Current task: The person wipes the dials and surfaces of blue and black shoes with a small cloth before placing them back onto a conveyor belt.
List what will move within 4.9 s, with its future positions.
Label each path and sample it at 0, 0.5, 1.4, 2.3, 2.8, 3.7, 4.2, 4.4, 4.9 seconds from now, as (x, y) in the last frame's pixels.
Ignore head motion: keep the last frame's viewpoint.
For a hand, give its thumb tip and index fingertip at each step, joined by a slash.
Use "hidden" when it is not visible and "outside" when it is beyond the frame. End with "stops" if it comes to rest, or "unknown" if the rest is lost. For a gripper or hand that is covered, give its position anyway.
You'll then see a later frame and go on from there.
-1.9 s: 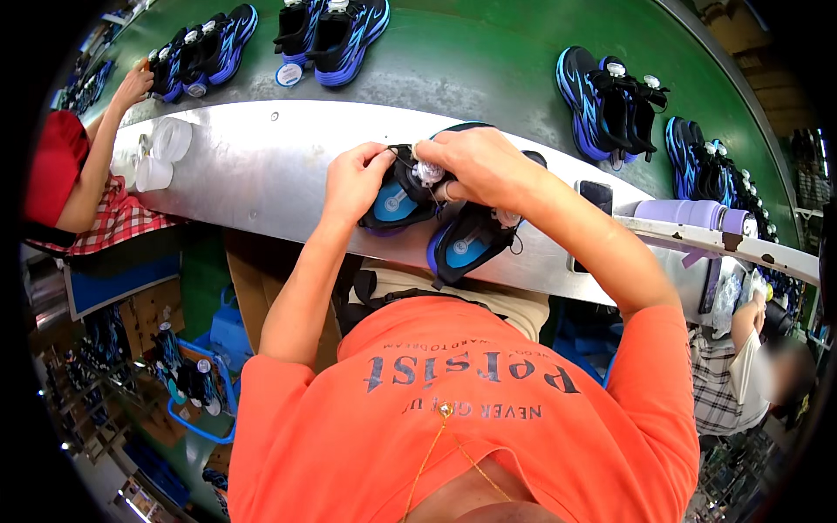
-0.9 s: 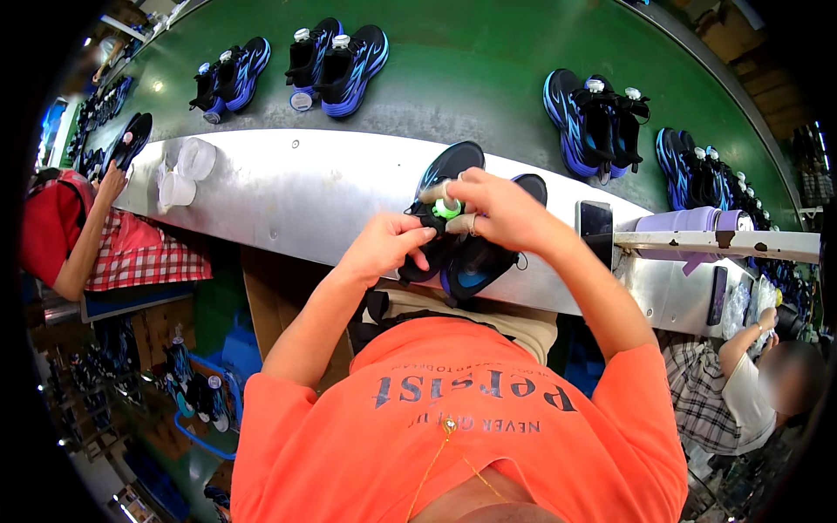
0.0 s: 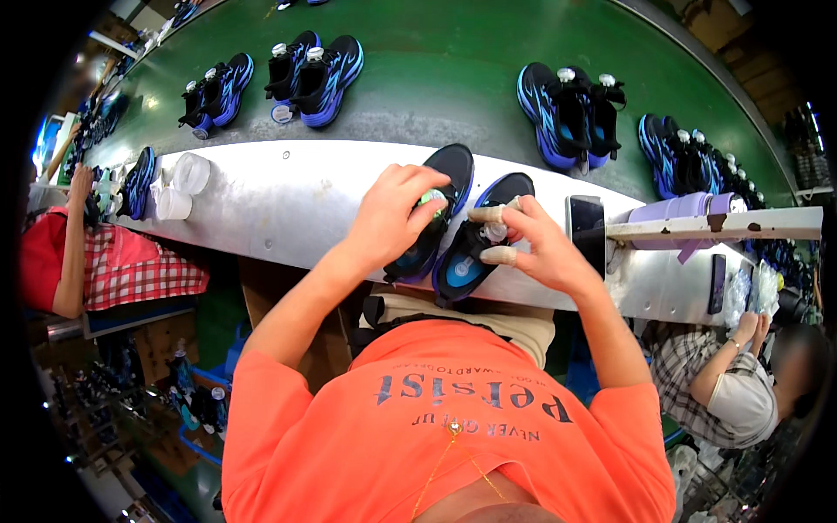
black and blue dial sneaker: (484, 238) (489, 229) (487, 224) (489, 222) (488, 221) (492, 223) (493, 225) (493, 220) (490, 234)
left hand: (439, 203)/(441, 192) (476, 256)/(475, 266) (486, 255)/(494, 256) (488, 249)/(496, 256) (485, 253)/(496, 260) (486, 251)/(497, 261) (491, 251)/(499, 259) (481, 262)/(484, 272) (444, 228)/(455, 196)
right hand: (495, 249)/(487, 222) (492, 245)/(484, 223) (493, 242)/(485, 222) (490, 239)/(486, 216) (490, 239)/(479, 215) (494, 247)/(487, 217) (494, 244)/(488, 221) (497, 231)/(491, 205) (417, 171)/(416, 156)

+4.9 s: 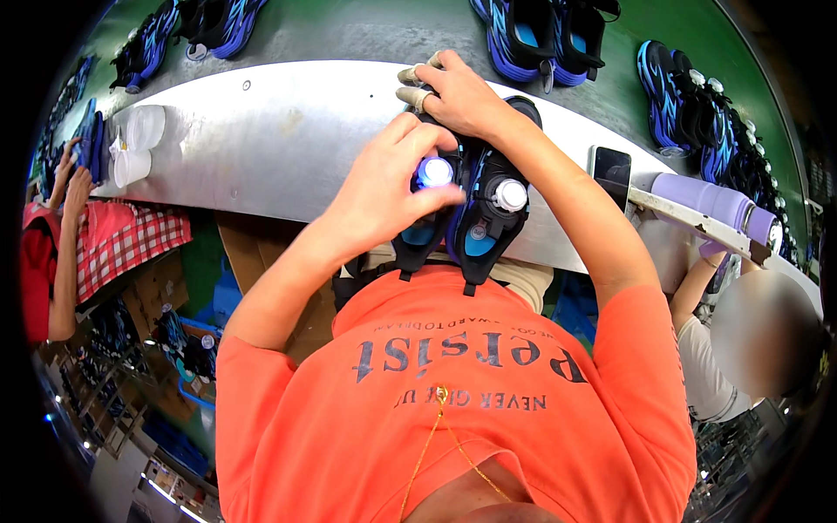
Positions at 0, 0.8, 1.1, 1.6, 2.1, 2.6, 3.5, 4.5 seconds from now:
black and blue dial sneaker: (429, 177) (436, 180) (435, 186) (429, 134) outside stops
black and blue dial sneaker: (497, 196) (497, 196) (497, 196) (494, 174) outside outside stops
black and blue dial sneaker: (517, 37) (517, 37) (517, 37) (517, 37) (517, 37) (457, 105) (449, 104) (449, 104)
black and blue dial sneaker: (578, 39) (578, 39) (578, 39) (578, 39) (548, 20) (520, 153) (501, 180) (510, 171)
left hand: (442, 183)/(459, 140) (442, 193)/(459, 153) (434, 199)/(458, 171) (444, 193)/(425, 196) outside (383, 183)/(411, 171) (479, 160)/(467, 164) (496, 200)/(497, 212)
right hand: (407, 95)/(405, 75) (410, 104)/(407, 84) (409, 104)/(406, 85) (541, 36)/(532, 21) (557, 82)/(552, 53) (473, 244)/(454, 222) (526, 194)/(514, 164) (524, 183)/(529, 152)

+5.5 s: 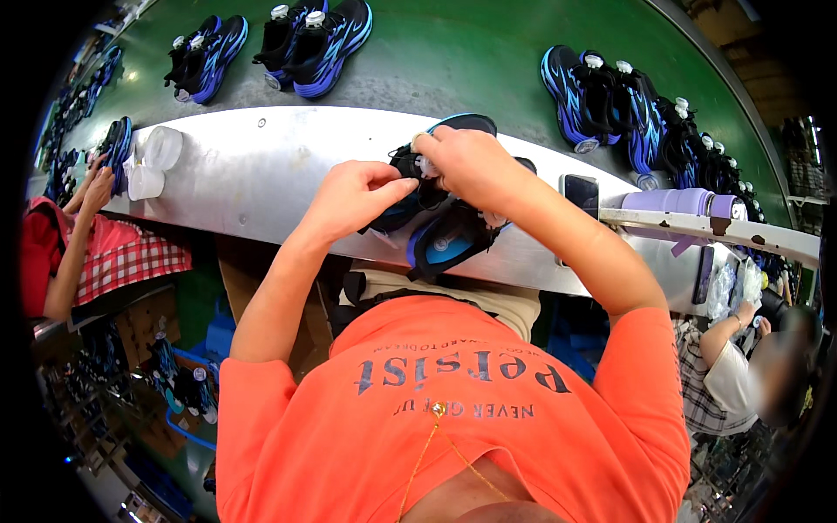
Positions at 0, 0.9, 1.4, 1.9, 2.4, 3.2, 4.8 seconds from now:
black and blue dial sneaker: (418, 177) (432, 176) (439, 181) (438, 195) (455, 212) stops
black and blue dial sneaker: (464, 229) (464, 229) (464, 229) (486, 227) (507, 231) (522, 243) (523, 244)
left hand: (406, 181)/(396, 195) (426, 192)/(429, 203) (443, 228)/(426, 229) (458, 195)/(463, 172) (506, 275)/(509, 276) (524, 288)/(527, 288) (522, 279)/(526, 285)
right hand: (439, 179)/(424, 152) (445, 179)/(446, 154) (485, 179)/(476, 141) (500, 244)/(507, 216) (522, 261)/(521, 224) (533, 275)/(539, 243) (531, 272)/(538, 250)

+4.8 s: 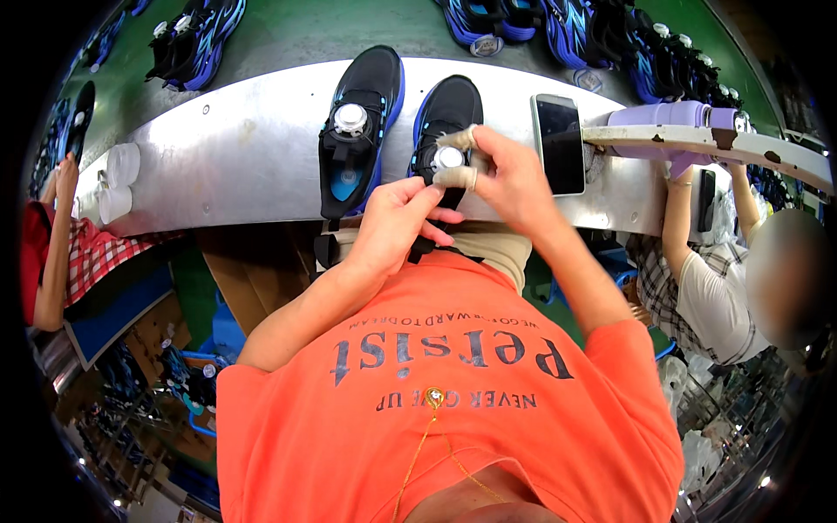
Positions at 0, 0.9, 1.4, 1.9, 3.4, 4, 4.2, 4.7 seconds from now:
black and blue dial sneaker: (360, 131) (376, 133) (377, 133) (380, 135) (373, 122) (376, 121) (381, 118) (386, 117)
black and blue dial sneaker: (443, 150) (418, 126) stops
left hand: (440, 186)/(453, 194) (373, 125)/(386, 86) (380, 131)/(374, 89) (379, 139)/(380, 107) (362, 137)/(382, 143) (369, 139)/(391, 141) (375, 139)/(396, 141) (380, 140)/(399, 144)
right hand: (449, 177)/(457, 153) (357, 67)/(354, 56) (358, 65)/(355, 54) (359, 67)/(354, 56) (380, 105)/(363, 85) (377, 136)/(365, 116) (390, 122)/(374, 100) (392, 127)/(397, 107)

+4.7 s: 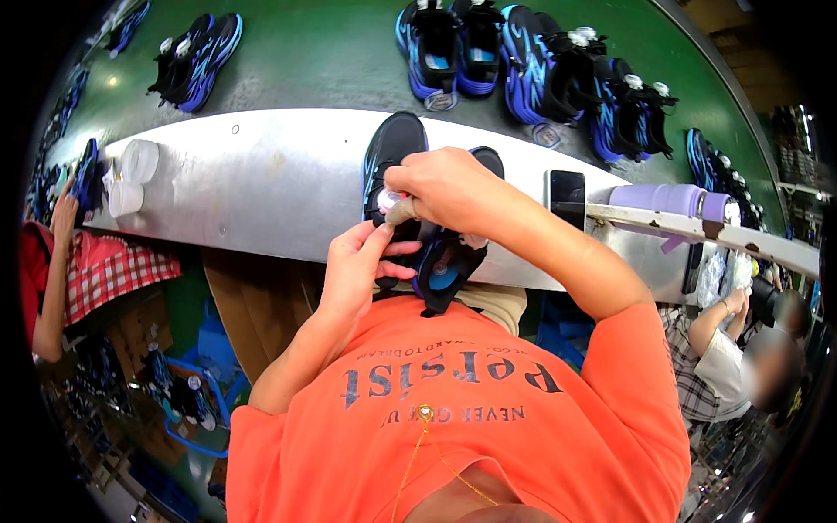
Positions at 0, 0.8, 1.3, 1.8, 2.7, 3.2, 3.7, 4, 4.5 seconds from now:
black and blue dial sneaker: (392, 194) (285, 25) (277, 59) stops
black and blue dial sneaker: (455, 246) (336, 48) (322, 62) stops
black and blue dial sneaker: (428, 52) (460, 42) (394, 157) (377, 178) (377, 178) (377, 178) (377, 178) (384, 175) (394, 186)
black and blue dial sneaker: (477, 47) (513, 45) (470, 180) (445, 223) (455, 223) (463, 216) (454, 221) (451, 231) (451, 231)
left hand: (386, 221)/(403, 223) (293, 56)/(296, 33) (369, 195)/(366, 160) (408, 227)/(406, 204) (424, 209)/(417, 222) (448, 227)/(457, 235) (429, 232)/(435, 240) (367, 174)/(363, 163) (377, 184)/(373, 193)
right hand: (398, 210)/(405, 189) (465, 88)/(482, 68) (401, 261)/(401, 234) (494, 224)/(475, 185) (467, 223)/(450, 195) (464, 227)/(455, 198) (462, 209)/(459, 189) (395, 175)/(361, 129) (411, 189)/(382, 160)

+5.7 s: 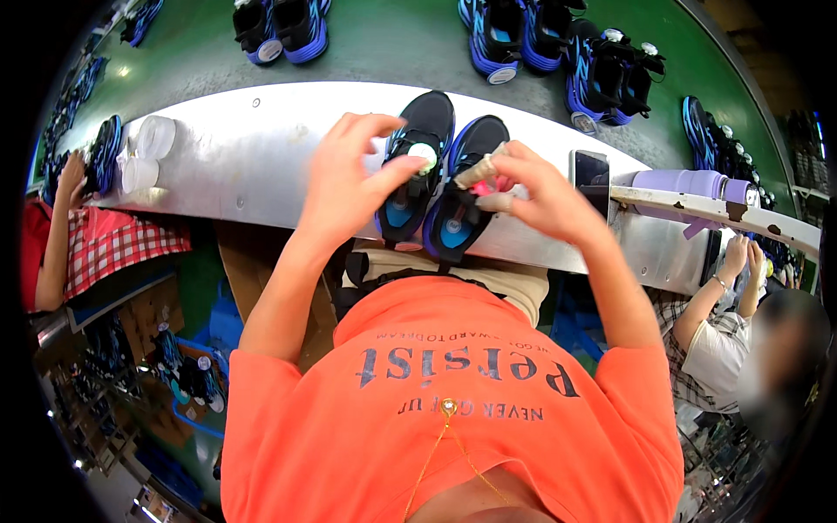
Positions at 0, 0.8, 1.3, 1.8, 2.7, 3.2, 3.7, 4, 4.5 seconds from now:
black and blue dial sneaker: (415, 167) (406, 160) (406, 160) (406, 160) (406, 187) (411, 185) (428, 184) (431, 186) (435, 183)
left hand: (409, 150)/(398, 131) (459, 216)/(470, 223) (458, 217)/(470, 225) (461, 219)/(474, 224) (427, 189)/(434, 151) (429, 183)/(433, 145) (442, 195)/(452, 154) (437, 195)/(433, 152) (399, 194)/(399, 174)
right hand: (487, 209)/(467, 178) (470, 200)/(461, 170) (470, 205)/(459, 169) (471, 205)/(465, 175) (377, 125)/(377, 106) (386, 123)/(383, 105) (403, 124)/(398, 106) (405, 124)/(400, 107) (437, 142)/(426, 108)

